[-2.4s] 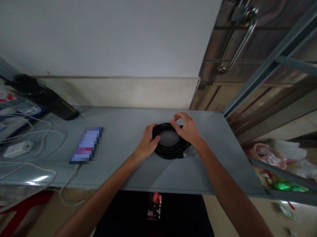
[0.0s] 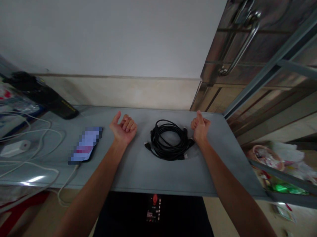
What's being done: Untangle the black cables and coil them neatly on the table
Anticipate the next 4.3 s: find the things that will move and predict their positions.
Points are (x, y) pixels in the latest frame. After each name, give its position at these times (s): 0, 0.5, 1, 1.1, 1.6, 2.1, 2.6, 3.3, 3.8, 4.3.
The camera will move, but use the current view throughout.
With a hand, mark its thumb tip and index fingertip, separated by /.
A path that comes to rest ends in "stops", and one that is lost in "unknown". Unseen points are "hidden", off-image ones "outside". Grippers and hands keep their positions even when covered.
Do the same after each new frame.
black HDMI cable: (169, 140) (169, 140) (169, 140) (169, 140) (169, 140) (186, 129) (186, 128) (203, 106) (191, 120) (256, 39)
coiled black cable: (169, 142) (169, 142) (169, 142) (169, 142) (169, 141) (186, 130) (184, 130) (186, 134) stops
right hand: (200, 110)/(200, 125) (199, 110)/(199, 125) (194, 109)/(198, 125) (181, 118)/(191, 130) (161, 162)/(169, 153) (181, 144)/(187, 140) (183, 144)/(190, 134) (209, 88)/(209, 102) (190, 108)/(191, 112) unknown

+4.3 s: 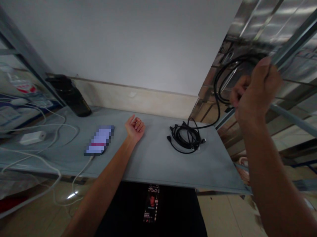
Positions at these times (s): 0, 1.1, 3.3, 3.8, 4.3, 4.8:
black HDMI cable: (230, 82) (253, 56) (160, 176) (175, 185) (170, 176) (163, 151)
left hand: (135, 115)/(136, 120) (136, 114)/(137, 121) (136, 180)/(145, 170) (85, 153)/(93, 147) (109, 150)/(118, 147) (151, 145)/(156, 148)
right hand: (268, 50)/(252, 78) outside/(299, 55) (219, 175)/(210, 189) (298, 189)/(295, 210) unknown

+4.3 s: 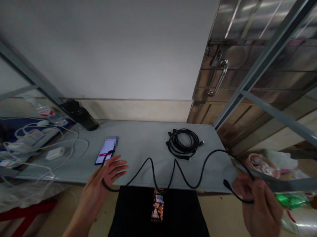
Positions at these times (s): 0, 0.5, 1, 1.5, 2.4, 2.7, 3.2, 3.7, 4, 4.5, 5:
black HDMI cable: (166, 181) (156, 159) (155, 148) (144, 162) (142, 156) (141, 154) (139, 150) stops
left hand: (110, 163)/(119, 158) (145, 156)/(152, 157) (151, 147)/(157, 147) (136, 157)/(139, 157) (143, 167)/(146, 164) (144, 168)/(144, 162) (141, 162)/(142, 159) (140, 162)/(141, 156) (139, 162)/(140, 156) stops

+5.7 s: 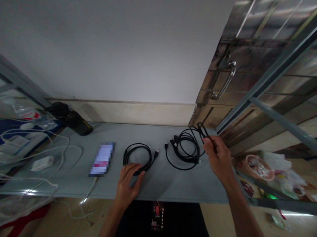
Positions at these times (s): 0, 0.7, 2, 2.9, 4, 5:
black HDMI cable: (194, 142) (185, 152) (187, 149) (194, 151) (190, 159) (196, 158)
left hand: (142, 172)/(143, 166) (182, 142)/(181, 139) (176, 136)/(180, 133) (165, 134)/(162, 132) (193, 160)/(194, 154) (171, 139)/(173, 140)
right hand: (205, 140)/(203, 142) (185, 167)/(181, 164) (205, 151)/(199, 157) (231, 164)/(225, 160) (211, 160)/(201, 165) (237, 164)/(227, 170)

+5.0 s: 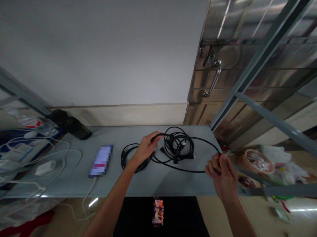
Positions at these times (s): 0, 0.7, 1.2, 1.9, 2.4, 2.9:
black HDMI cable: (186, 153) (181, 157) (181, 150) (188, 145) (202, 144) (221, 143)
black HDMI cable: hidden hidden hidden hidden (178, 145) (171, 151)
left hand: (162, 137)/(165, 138) (167, 140)/(168, 141) (171, 138)/(171, 136) (178, 149)/(181, 143) (174, 156)/(177, 155) (162, 139)/(166, 136)
right hand: (221, 155)/(214, 162) (207, 162)/(210, 153) (175, 168)/(173, 162) (191, 148)/(189, 151) unknown

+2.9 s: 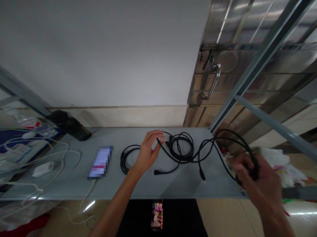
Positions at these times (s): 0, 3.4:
black HDMI cable: (171, 153) (177, 155)
left hand: (162, 140)/(166, 138) (167, 133)/(166, 134)

